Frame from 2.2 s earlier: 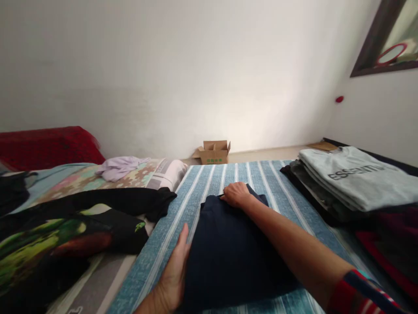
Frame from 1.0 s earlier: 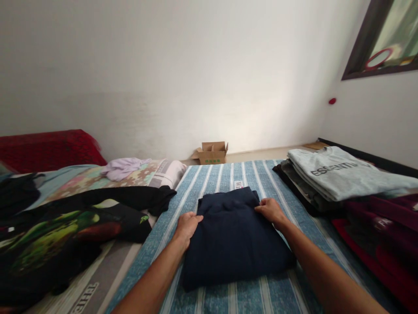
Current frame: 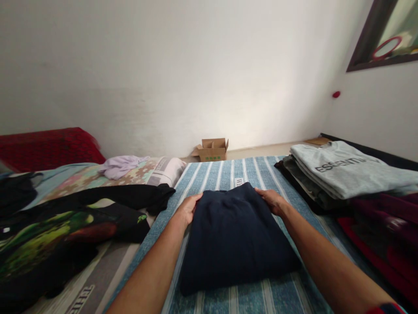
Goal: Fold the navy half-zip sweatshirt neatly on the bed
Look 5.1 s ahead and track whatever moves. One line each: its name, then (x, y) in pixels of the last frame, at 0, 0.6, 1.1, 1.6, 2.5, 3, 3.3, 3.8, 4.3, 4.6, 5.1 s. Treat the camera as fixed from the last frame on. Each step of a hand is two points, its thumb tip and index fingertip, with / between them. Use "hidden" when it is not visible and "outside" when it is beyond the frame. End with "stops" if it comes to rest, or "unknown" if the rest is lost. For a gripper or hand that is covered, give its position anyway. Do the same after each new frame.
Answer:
navy half-zip sweatshirt: (235, 235) (236, 234) (236, 235) (236, 236) (237, 236) (235, 228) (238, 197) (257, 298) (260, 309) (259, 298) (260, 302)
left hand: (206, 193)/(207, 198) (205, 195)/(204, 200) (203, 197)/(202, 201) (226, 207)/(223, 197) (211, 202)/(210, 195) (203, 186)/(202, 180) (183, 223)/(179, 187) outside outside outside outside
right hand: (254, 188)/(253, 198) (256, 190)/(259, 195) (258, 193)/(259, 199) (244, 207)/(244, 196) (250, 195)/(253, 190) (258, 180)/(259, 175) (305, 198)/(310, 188) outside outside outside outside

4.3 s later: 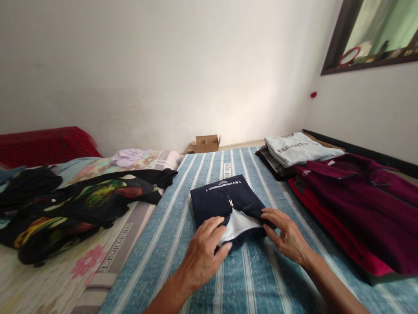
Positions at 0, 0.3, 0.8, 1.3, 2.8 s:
left hand: (226, 243)/(229, 231) (230, 248)/(235, 227) (219, 224)/(224, 219) (221, 231)/(224, 225) (222, 227)/(222, 221)
right hand: (267, 227)/(260, 220) (262, 232)/(254, 223) (234, 247)/(226, 234) (232, 254)/(225, 239) (231, 255)/(226, 239)

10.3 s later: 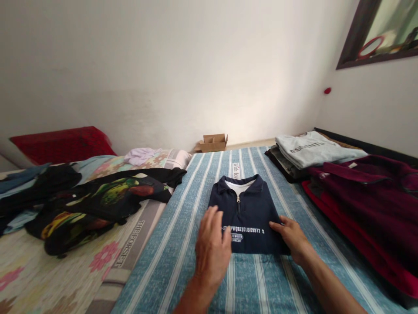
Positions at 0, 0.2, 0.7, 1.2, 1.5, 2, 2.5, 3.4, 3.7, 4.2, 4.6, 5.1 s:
left hand: (225, 227)/(223, 213) (252, 232)/(251, 219) (254, 235)/(252, 220) (252, 239)/(250, 222) (252, 241)/(250, 224) (255, 242)/(251, 225) (254, 242)/(251, 225) (256, 243)/(251, 224) (256, 243)/(251, 224) (255, 243)/(252, 227) (256, 245)/(252, 228) (258, 246)/(253, 229)

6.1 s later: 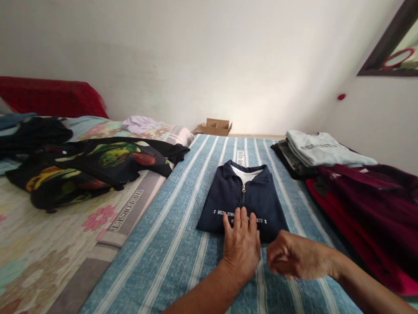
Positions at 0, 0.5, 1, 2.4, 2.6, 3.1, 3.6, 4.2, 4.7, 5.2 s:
left hand: (258, 231)/(255, 216) (257, 231)/(253, 215) (258, 231)/(253, 215) (208, 197)/(201, 193) (208, 199)/(204, 202) (206, 202)/(203, 212) (205, 200)/(198, 212) (202, 203)/(195, 213) (217, 197)/(215, 197) (255, 197)/(250, 180)
right hand: (285, 270)/(289, 278) (244, 200)/(247, 207) (240, 202)/(239, 204) (279, 218)/(279, 221) (275, 218)/(272, 216) (276, 218)/(275, 222) (277, 216)/(275, 221) (275, 216)/(271, 218) (276, 214)/(265, 214) (273, 205)/(269, 215)

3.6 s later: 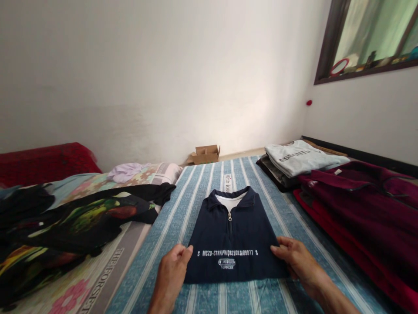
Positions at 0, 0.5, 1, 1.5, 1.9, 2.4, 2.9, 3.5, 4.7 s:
navy half-zip sweatshirt: (233, 237) (232, 238) (233, 232) (230, 233) (231, 231) (232, 230) (234, 234) (229, 230) (231, 225)
left hand: (192, 246)/(186, 263) (190, 250)/(183, 265) (205, 239)/(204, 238) (247, 227)/(239, 207) (244, 227)/(238, 206) (246, 226)/(238, 207) (250, 229)/(239, 209) (245, 232)/(239, 212) (233, 198)/(231, 201)
right hand: (268, 247)/(270, 253) (267, 248)/(266, 250) (267, 246)/(259, 245) (265, 233)/(265, 246) (254, 192)/(254, 198) (253, 190)/(256, 197) (254, 194)/(258, 201) (240, 205)/(235, 203) (240, 203)/(235, 201)

